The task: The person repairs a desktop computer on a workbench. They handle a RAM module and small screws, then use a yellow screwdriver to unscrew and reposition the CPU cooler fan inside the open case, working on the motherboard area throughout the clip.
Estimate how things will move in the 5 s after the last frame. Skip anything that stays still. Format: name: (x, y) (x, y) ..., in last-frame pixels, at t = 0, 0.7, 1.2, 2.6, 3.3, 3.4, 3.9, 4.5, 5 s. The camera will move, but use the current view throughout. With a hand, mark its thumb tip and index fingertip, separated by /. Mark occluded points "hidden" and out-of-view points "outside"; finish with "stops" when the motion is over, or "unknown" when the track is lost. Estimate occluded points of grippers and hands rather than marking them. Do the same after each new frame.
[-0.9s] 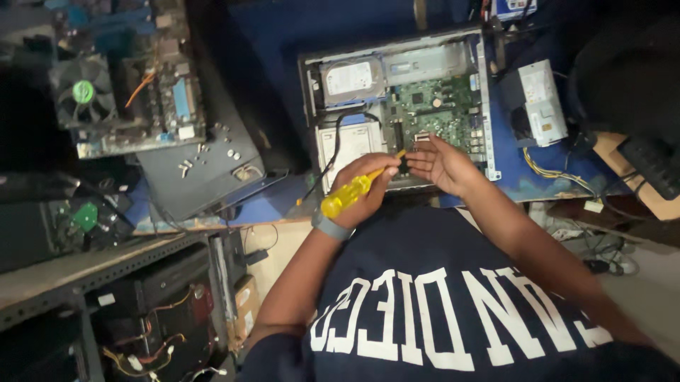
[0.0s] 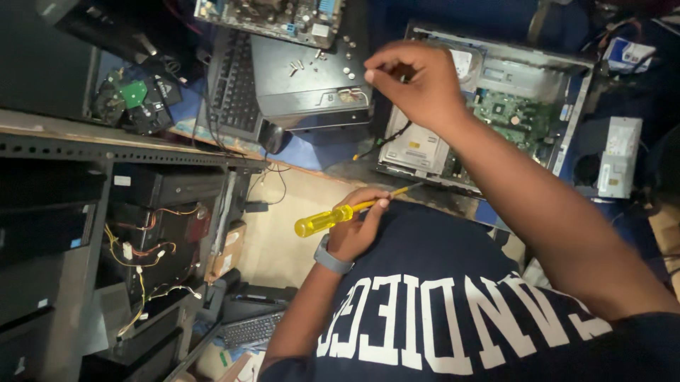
yellow screwdriver: (340, 214) (421, 154) (572, 58) (544, 60) (535, 63) (545, 54) (551, 51) (558, 46) (527, 60)
left hand: (384, 202)/(385, 195) (447, 158)/(453, 147) (532, 88)/(538, 76) (505, 84)/(514, 80) (512, 84)/(519, 75) (512, 84)/(511, 77) (513, 86)/(517, 83) (521, 79)/(529, 65) (523, 79)/(526, 72)
right hand: (371, 76)/(371, 67) (468, 141)/(459, 109) (568, 67)/(588, 38) (546, 53)/(564, 27) (553, 27)/(546, 49) (547, 40)/(560, 42) (554, 47)/(564, 33) (564, 33)/(601, 26) (572, 56)/(552, 24)

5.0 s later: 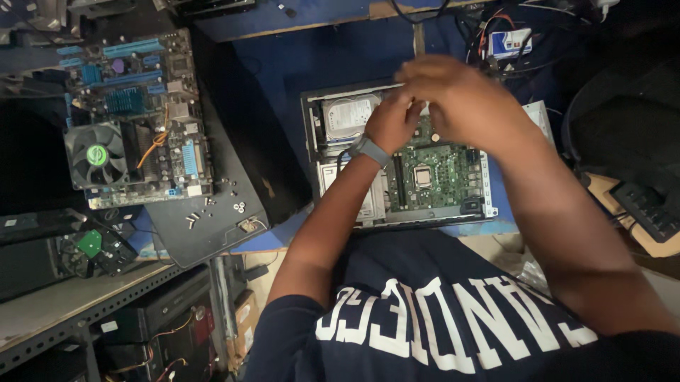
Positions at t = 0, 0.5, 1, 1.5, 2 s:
yellow screwdriver: (410, 99) (394, 115) (361, 204) (298, 293) (293, 310)
left hand: (420, 106)/(420, 99) (407, 121)/(409, 112) (391, 196)/(395, 186) (328, 265)/(328, 257) (323, 285)/(323, 277)
right hand: (431, 105)/(401, 87) (452, 134)/(453, 114) (431, 157)/(413, 165) (385, 168)/(378, 163) (265, 190)/(248, 174)

